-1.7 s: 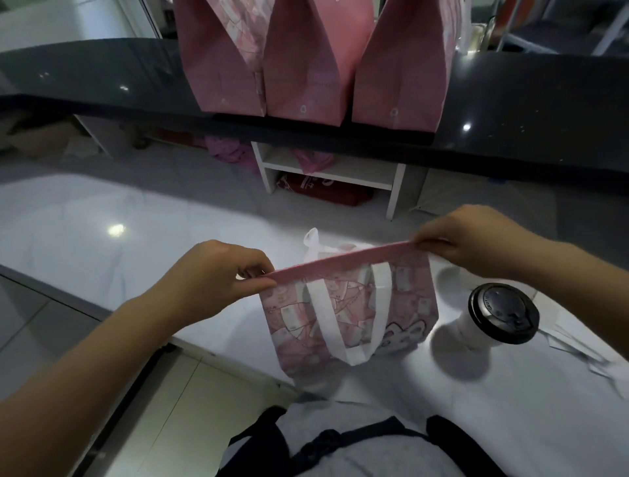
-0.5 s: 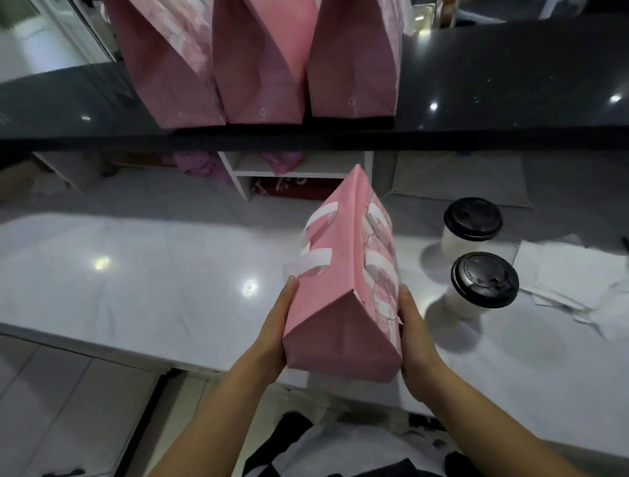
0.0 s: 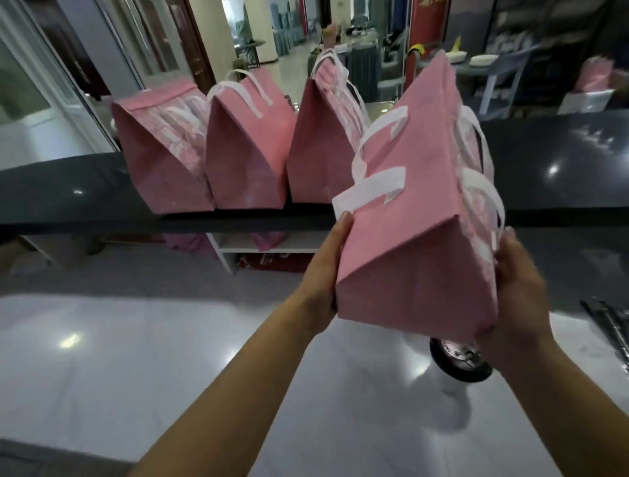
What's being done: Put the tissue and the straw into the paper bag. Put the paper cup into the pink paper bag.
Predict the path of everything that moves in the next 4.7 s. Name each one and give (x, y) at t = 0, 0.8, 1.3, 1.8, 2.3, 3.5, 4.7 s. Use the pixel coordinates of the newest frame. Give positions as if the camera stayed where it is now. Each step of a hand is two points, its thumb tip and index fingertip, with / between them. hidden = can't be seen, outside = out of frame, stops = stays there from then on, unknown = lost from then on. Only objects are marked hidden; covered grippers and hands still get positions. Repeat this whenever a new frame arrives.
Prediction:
pink paper bag with white handles: (418, 216) (418, 146) (411, 138) (404, 137) stops
left hand: (352, 218)/(380, 229) (409, 178)/(379, 161) (383, 212)/(353, 185) (288, 303)/(257, 251) outside unknown
right hand: (493, 236)/(448, 234) (422, 177)/(456, 131) (418, 158)/(443, 127) (308, 284)/(313, 235) outside unknown

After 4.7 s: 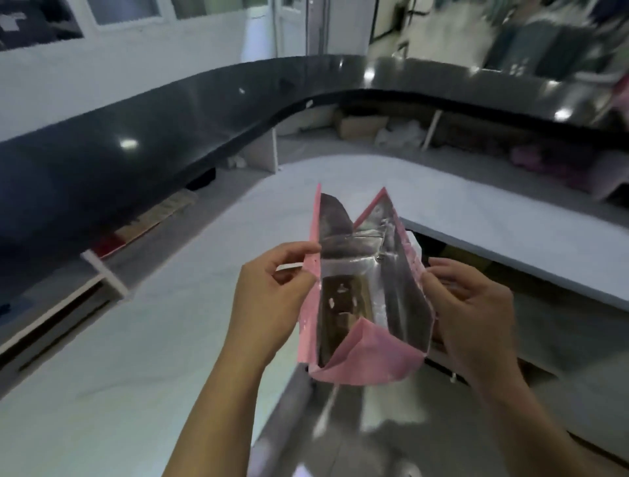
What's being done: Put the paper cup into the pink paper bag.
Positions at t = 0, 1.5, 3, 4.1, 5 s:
pink paper bag with foil lining: (364, 295) outside outside outside outside
left hand: (302, 271)/(318, 249) outside outside outside outside
right hand: (414, 273)/(410, 271) outside outside outside outside

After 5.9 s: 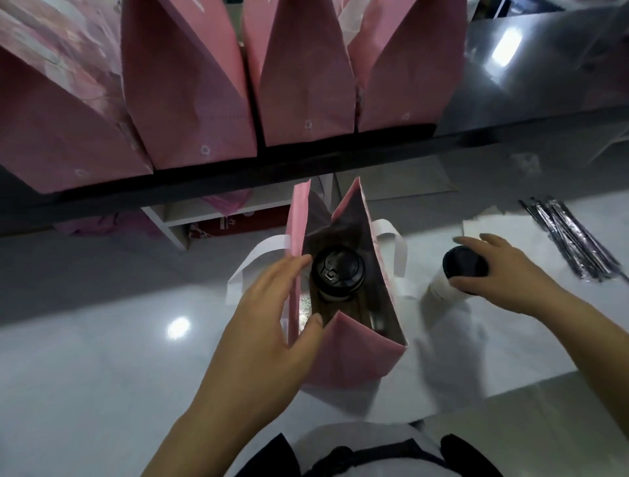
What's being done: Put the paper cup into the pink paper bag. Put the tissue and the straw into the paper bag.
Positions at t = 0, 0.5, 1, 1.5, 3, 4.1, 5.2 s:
pink paper bag with foil lining: (342, 295) (341, 295) (337, 308) (340, 296) (354, 286) (343, 290) (343, 290)
white paper cup with black lid: (460, 272) (465, 239) (331, 259) (330, 310) (311, 338) hidden hidden
white tissue: (503, 231) (503, 231) (503, 231) (503, 231) (503, 231) (503, 231) (578, 225)
left hand: (326, 311)/(321, 247) (334, 332)/(314, 243) (341, 374)/(299, 250) (294, 342)/(312, 286) (353, 378)/(340, 274) (545, 305)/(509, 271) (564, 223)/(571, 216)
right hand: (451, 284)/(453, 242) (460, 254)/(457, 209) (342, 292)/(292, 222) (346, 328)/(297, 293) (455, 323)/(473, 260) outside (618, 236)/(608, 213)

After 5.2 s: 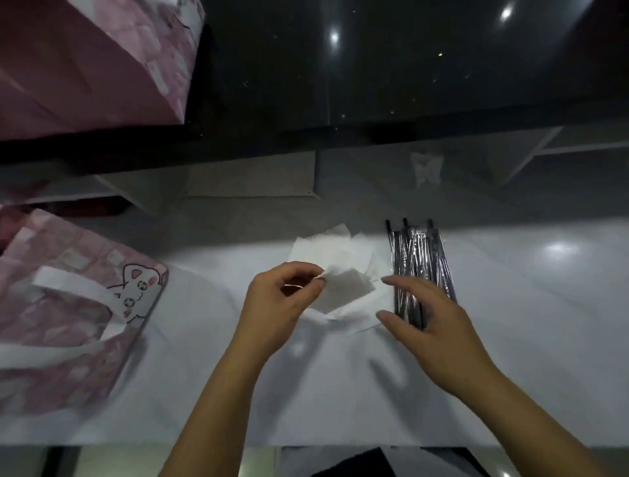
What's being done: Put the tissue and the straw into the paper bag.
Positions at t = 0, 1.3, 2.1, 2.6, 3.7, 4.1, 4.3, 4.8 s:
white tissue: (339, 287) (449, 321) (429, 315) (481, 299) (487, 306) (478, 292) (490, 299) (483, 310)
wrapped black straws: hidden hidden hidden (416, 291) (395, 286) (492, 296) (503, 306) (500, 317)
left hand: (320, 281)/(325, 275) (378, 288)/(400, 290) (407, 320)/(405, 303) (417, 325)/(412, 305) (374, 327)/(380, 312) (472, 336)/(472, 312) (480, 341)/(482, 318) (484, 346)/(471, 326)
right hand: (380, 314)/(379, 280) (501, 317)/(486, 312) (458, 289)/(458, 255) (513, 299)/(509, 294) (508, 295)/(509, 297) (504, 295)/(495, 289) (506, 297)/(495, 281) (493, 310)/(486, 298)

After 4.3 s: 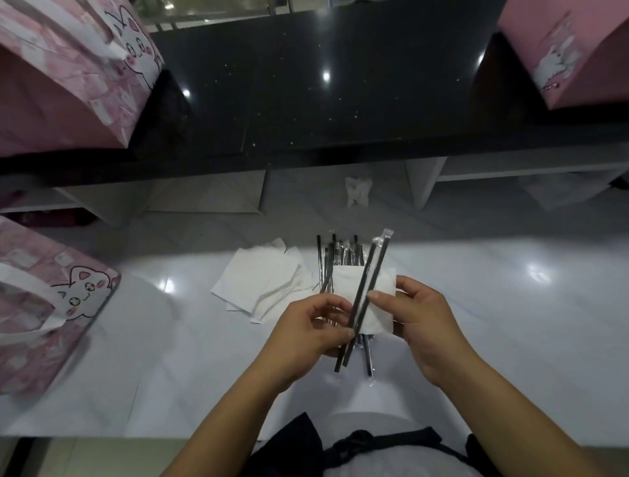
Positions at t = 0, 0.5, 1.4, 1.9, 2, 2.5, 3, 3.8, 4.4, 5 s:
pink paper bag with foil lining: (49, 303) (49, 303) (49, 303) (49, 303) (49, 303) (49, 303) (49, 303) outside outside outside
white tissue: (366, 298) (360, 308) (354, 324) (339, 336) (331, 336) (243, 381) outside outside outside hidden
wrapped black straws: (363, 300) (359, 309) (347, 318) (328, 330) (320, 333) (224, 380) outside outside outside hidden
left hand: (352, 333)/(354, 313) (354, 337)/(347, 320) (343, 325)/(352, 306) (324, 333)/(339, 325) (322, 339)/(330, 330) (236, 389)/(208, 369) outside outside outside outside
right hand: (369, 294)/(366, 281) (359, 305)/(356, 295) (353, 316)/(353, 306) (350, 327)/(340, 319) (351, 320)/(332, 321) (237, 391)/(233, 366) outside outside outside outside

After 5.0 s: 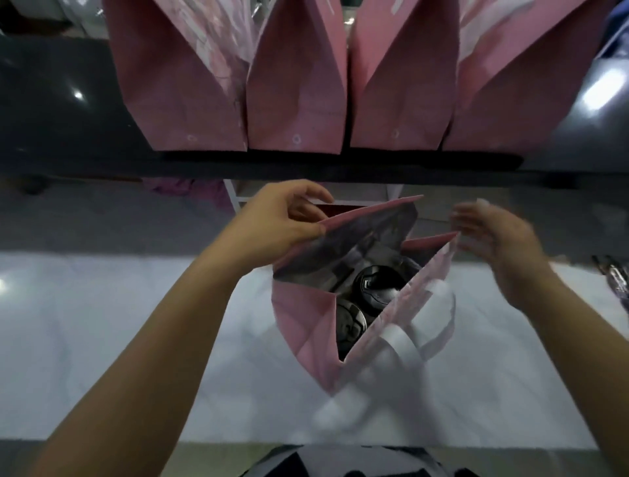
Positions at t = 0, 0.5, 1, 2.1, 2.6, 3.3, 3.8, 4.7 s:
pink paper bag with foil lining: (362, 290) (360, 310) (343, 312) (338, 312) (336, 314) (321, 342) (319, 349) (312, 346)
left hand: (329, 231)/(336, 203) (237, 333)/(243, 292) (267, 355)/(267, 312) (257, 272)/(272, 258) (259, 256)/(250, 240) (245, 289)/(258, 287) (243, 297)/(260, 286) (217, 302)/(234, 290)
right hand: (476, 202)/(450, 212) (457, 299)/(423, 293) (419, 327)/(385, 316) (407, 291)/(399, 273) (404, 283)/(418, 272) (397, 355)/(390, 333) (386, 352)/(374, 326) (396, 345)/(386, 333)

